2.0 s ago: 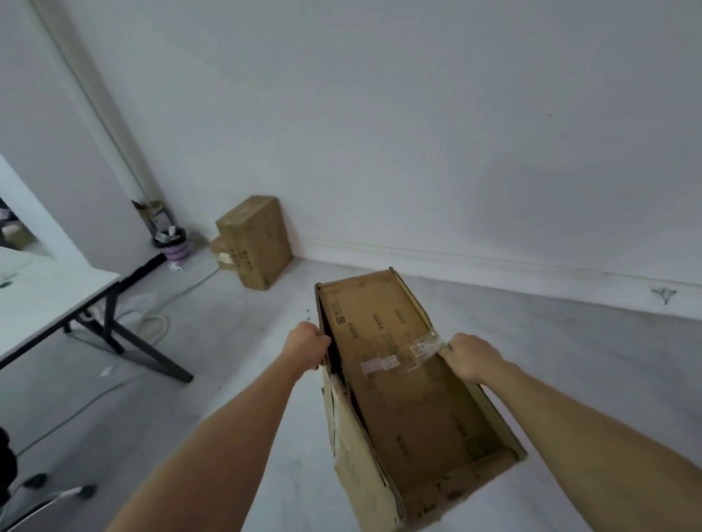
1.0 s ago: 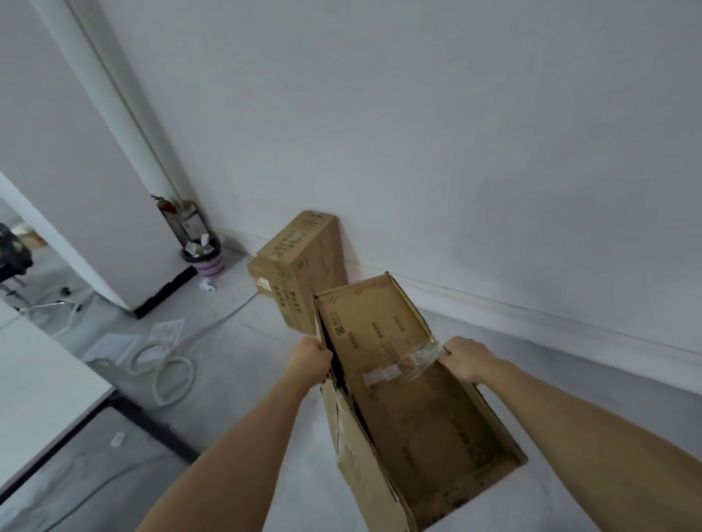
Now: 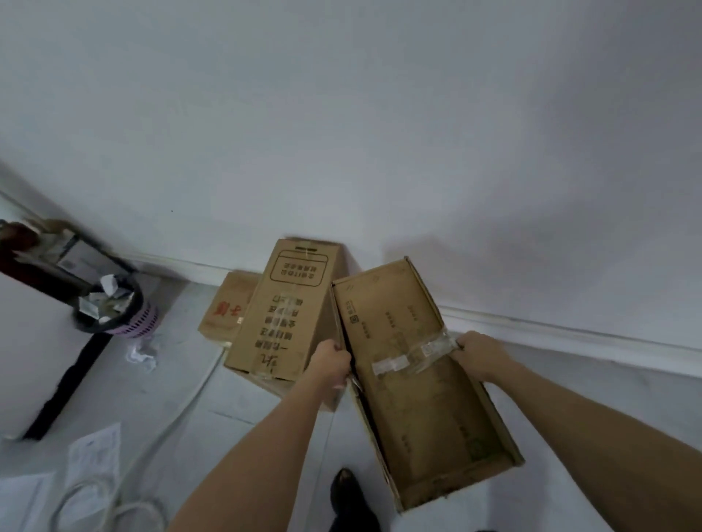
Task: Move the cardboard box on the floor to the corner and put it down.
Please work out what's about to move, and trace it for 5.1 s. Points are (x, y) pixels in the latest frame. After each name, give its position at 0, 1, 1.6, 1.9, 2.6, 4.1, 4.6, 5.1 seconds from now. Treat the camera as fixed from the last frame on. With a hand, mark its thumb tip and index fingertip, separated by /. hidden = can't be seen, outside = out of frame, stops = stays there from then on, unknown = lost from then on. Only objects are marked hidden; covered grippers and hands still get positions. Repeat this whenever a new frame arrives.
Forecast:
open-topped taped cardboard box: (419, 378) (365, 327) (372, 316) (372, 316) (372, 316) hidden hidden hidden
left hand: (343, 360)/(345, 356) (330, 325)/(329, 317) (338, 311)/(338, 309) (354, 342)/(356, 337) outside unknown
right hand: (450, 348)/(463, 363) (386, 340)/(382, 341) (397, 332)/(401, 336) (425, 392)/(430, 399) outside unknown

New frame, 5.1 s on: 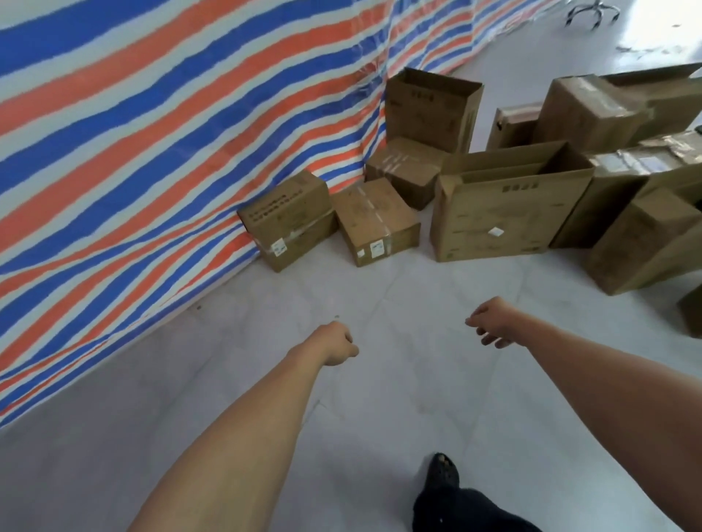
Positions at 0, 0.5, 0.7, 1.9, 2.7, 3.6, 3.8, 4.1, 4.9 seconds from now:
cardboard box with shipping label: (375, 220) (375, 220) (375, 220) (372, 213) (375, 200) (373, 207) (366, 211) (359, 235) (280, 486)
left hand: (356, 346)/(349, 345) (360, 223)/(355, 228) (360, 184)/(356, 190) (356, 229)/(348, 237) (335, 181)/(337, 186) (352, 198)/(349, 209) (350, 205)/(349, 218) (350, 237)/(355, 255) outside
right hand: (466, 322)/(474, 325) (432, 196)/(438, 201) (431, 166)/(435, 170) (405, 207)/(415, 210) (394, 163)/(408, 173) (373, 158)/(382, 164) (360, 157)/(371, 164) (338, 171)/(352, 177) (149, 420)/(180, 390)

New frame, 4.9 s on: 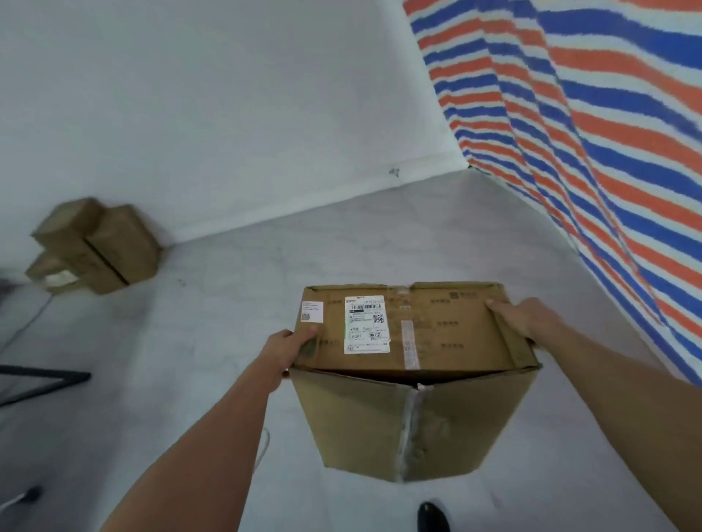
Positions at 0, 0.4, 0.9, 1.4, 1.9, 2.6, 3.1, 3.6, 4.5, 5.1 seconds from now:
cardboard box with shipping label: (408, 373) (306, 277) (216, 239) (181, 210) (131, 195) (120, 193) (129, 208) stops
left hand: (318, 326)/(311, 341) (224, 271)/(221, 282) (135, 221)/(131, 233) (119, 197)/(114, 211) (76, 196)/(79, 202) (87, 196)/(93, 211) (111, 219)/(122, 223) (116, 229)/(129, 232) (115, 215)/(115, 219) (115, 194)/(111, 194)
right hand: (486, 301)/(507, 327) (342, 209)/(366, 223) (233, 183)/(258, 188) (190, 164)/(209, 170) (141, 159)/(153, 162) (130, 171)/(138, 176) (129, 195)/(137, 198) (146, 212)/(159, 207) (137, 214)/(144, 219) (132, 196)/(134, 201)

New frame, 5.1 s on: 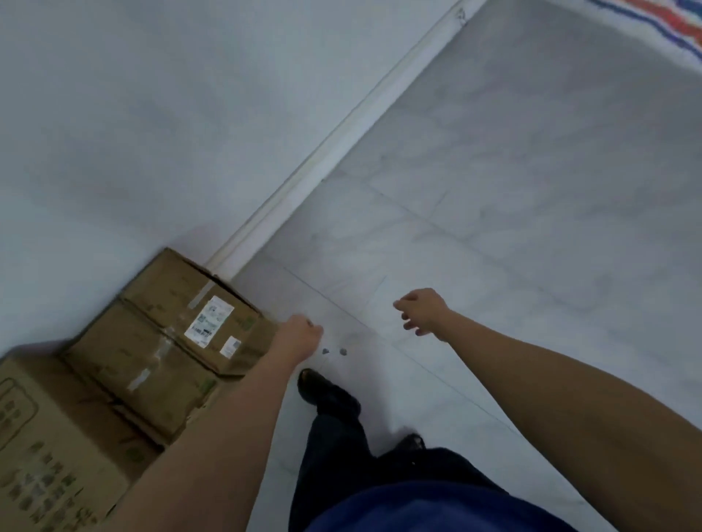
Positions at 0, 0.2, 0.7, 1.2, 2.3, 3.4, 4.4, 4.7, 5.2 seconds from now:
left hand: (317, 328)/(313, 338) (427, 296)/(416, 304) outside outside outside outside outside outside outside
right hand: (396, 304)/(399, 311) (503, 301)/(503, 307) outside outside outside outside outside outside outside

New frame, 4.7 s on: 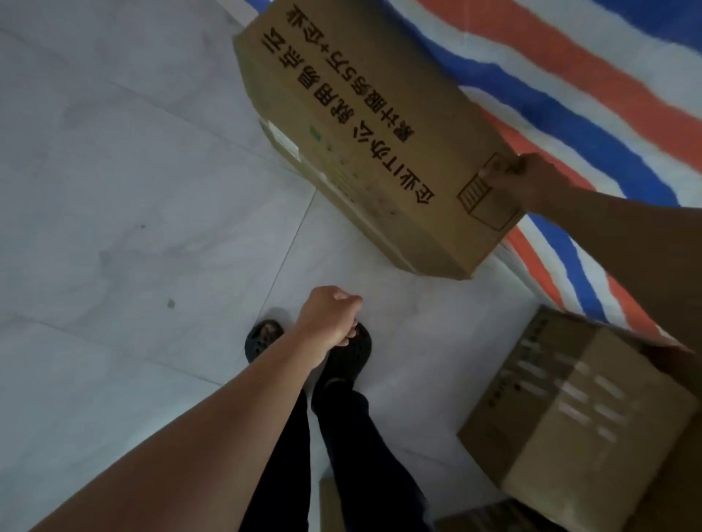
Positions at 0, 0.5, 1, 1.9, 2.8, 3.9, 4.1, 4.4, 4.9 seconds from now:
cardboard box with printed computer drawing: (378, 137) (342, 191) (348, 195) (331, 214) (292, 224) outside hidden hidden hidden
left hand: (356, 300)/(357, 310) (300, 240)/(293, 273) (277, 217)/(287, 250) (129, 147)/(178, 182) (111, 264)/(106, 277) unknown
right hand: (468, 167)/(495, 177) (396, 235)/(403, 259) (361, 196)/(373, 214) (329, 156)/(351, 150) (272, 135)/(347, 188) unknown

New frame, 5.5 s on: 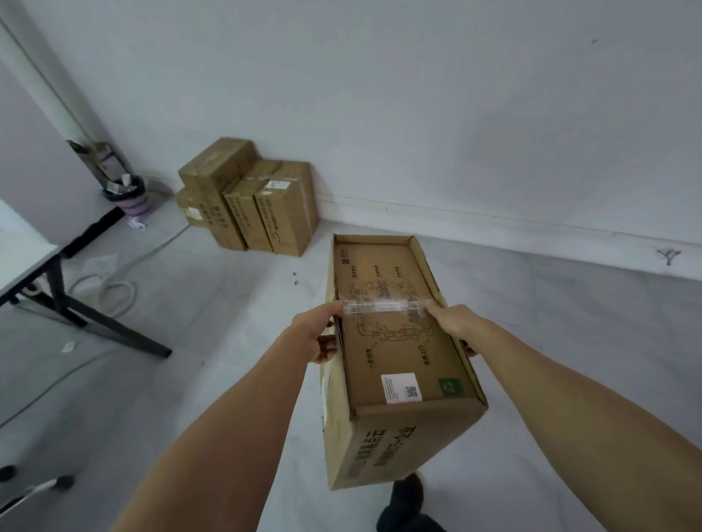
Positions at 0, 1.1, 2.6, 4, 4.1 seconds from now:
cardboard box with printed computer drawing: (395, 356) (312, 162) (316, 185) hidden hidden
left hand: (348, 319)/(339, 325) (289, 138)/(287, 147) (299, 184)/(296, 184) (426, 243)/(427, 244) (449, 258)/(450, 259)
right hand: (427, 298)/(448, 317) (331, 139)/(337, 159) (328, 186)/(331, 197) (408, 313)/(404, 328) (423, 337)/(417, 353)

